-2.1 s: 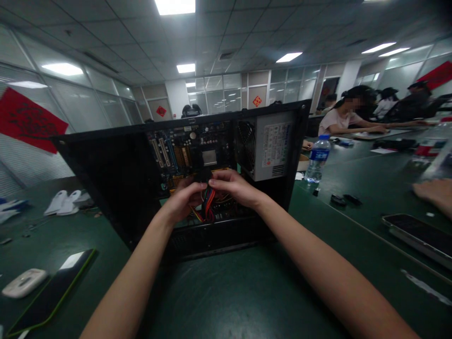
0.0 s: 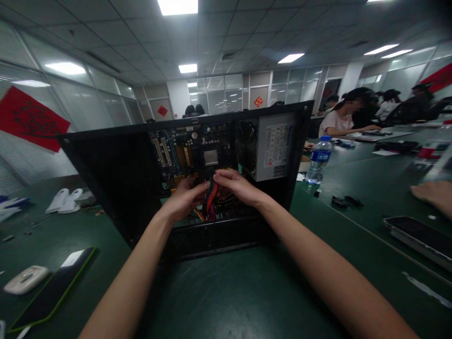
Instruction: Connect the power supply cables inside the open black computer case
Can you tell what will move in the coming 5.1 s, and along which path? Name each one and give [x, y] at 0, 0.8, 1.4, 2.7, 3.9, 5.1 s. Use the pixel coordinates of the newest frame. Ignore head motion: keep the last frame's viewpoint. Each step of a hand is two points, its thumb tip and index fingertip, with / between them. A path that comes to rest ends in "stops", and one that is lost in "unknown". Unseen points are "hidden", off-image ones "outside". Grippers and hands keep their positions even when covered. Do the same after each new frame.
right hand: [211, 178]/[217, 188] [211, 175]/[216, 186] [217, 172]/[212, 173] [218, 181]/[217, 185] stops

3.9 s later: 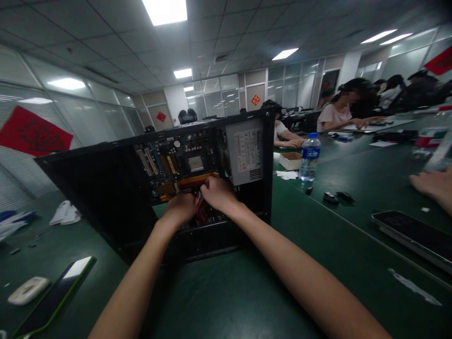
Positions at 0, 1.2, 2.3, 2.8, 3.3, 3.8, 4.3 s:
left hand: [200, 197]/[194, 208] [198, 201]/[197, 213] [205, 207]/[199, 216] stops
right hand: [204, 186]/[204, 190] [205, 189]/[206, 193] [212, 199]/[212, 201] stops

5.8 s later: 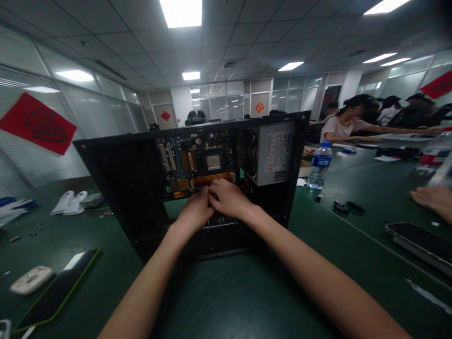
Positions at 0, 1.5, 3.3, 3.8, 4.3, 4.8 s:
multicolored power cable bundle with black connectors: [210, 201] [215, 210] [219, 202] [214, 205] [199, 192] [220, 183]
left hand: [208, 206]/[213, 199] [208, 208]/[216, 203] [217, 221]/[225, 219] [205, 182]/[205, 195] [197, 170]/[196, 190] [212, 191]/[208, 185]
right hand: [210, 197]/[210, 199] [212, 200]/[213, 204] [210, 216]/[217, 219] [200, 192]/[214, 207] [194, 200]/[202, 209] [205, 180]/[208, 192]

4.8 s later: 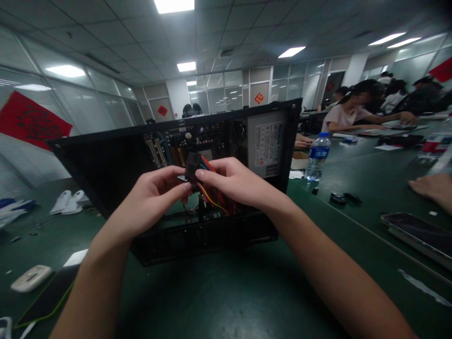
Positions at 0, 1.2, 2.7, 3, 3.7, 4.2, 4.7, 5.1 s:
multicolored power cable bundle with black connectors: [206, 181] [204, 183] [212, 188] [209, 189] [210, 191] [212, 195] [213, 194] [215, 192]
left hand: [197, 189]/[195, 183] [188, 186]/[187, 172] [207, 190]/[210, 191] [192, 183]/[190, 189] [198, 187]/[198, 192] [192, 196]/[190, 200] [199, 185]/[199, 191] [202, 187]/[203, 194]
right hand: [189, 178]/[195, 190] [191, 199]/[199, 199] [187, 186]/[201, 188] [184, 194]/[189, 191] [185, 187]/[199, 189] [193, 190]/[202, 192] [188, 181]/[198, 184] [189, 184]/[197, 186]

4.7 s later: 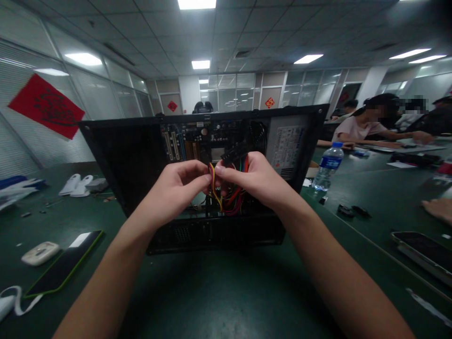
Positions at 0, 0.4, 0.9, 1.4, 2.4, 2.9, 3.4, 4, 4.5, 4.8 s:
multicolored power cable bundle with black connectors: [231, 188] [233, 186] [234, 190] [229, 190] [228, 196] [222, 193] [223, 192] [221, 190] [220, 189] [219, 192]
left hand: [218, 178]/[215, 185] [221, 181]/[219, 188] [227, 190]/[224, 189] [214, 182]/[212, 186] [237, 193]/[224, 195] [223, 187]/[215, 193] [225, 175]/[220, 183] [220, 178]/[217, 186] [219, 183]/[216, 190] [213, 188]/[215, 192]
right hand: [210, 173]/[215, 178] [210, 176]/[215, 179] [213, 182]/[218, 185] [210, 182]/[212, 180] [208, 178]/[223, 186] [213, 170]/[206, 179] [210, 170]/[211, 171] [210, 171]/[211, 168] [210, 172]/[211, 171] [208, 177]/[210, 176]

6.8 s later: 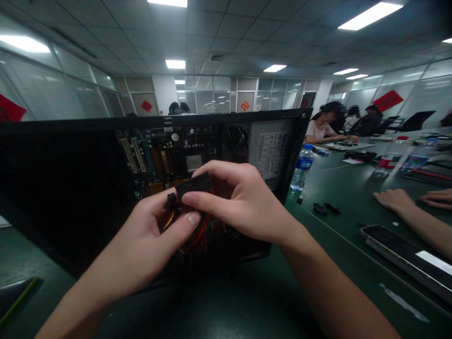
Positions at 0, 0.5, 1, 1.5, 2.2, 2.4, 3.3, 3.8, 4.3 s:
multicolored power cable bundle with black connectors: [200, 224] [201, 223] [205, 224] [211, 222] [215, 197] [207, 201] [198, 212] [196, 212] [198, 206]
left hand: [199, 216]/[205, 210] [197, 215]/[200, 219] [202, 214]/[204, 227] [208, 215]/[209, 221] [194, 186]/[202, 194] [195, 191]/[198, 206] [191, 206]/[188, 215] [193, 204]/[192, 213] [194, 201]/[195, 204]
right hand: [180, 205]/[184, 195] [182, 209]/[185, 200] [188, 209]/[192, 201] [194, 205]/[197, 200] [212, 162]/[215, 165] [204, 169]/[207, 166] [197, 196]/[204, 201] [196, 197]/[202, 200] [198, 192]/[200, 188]

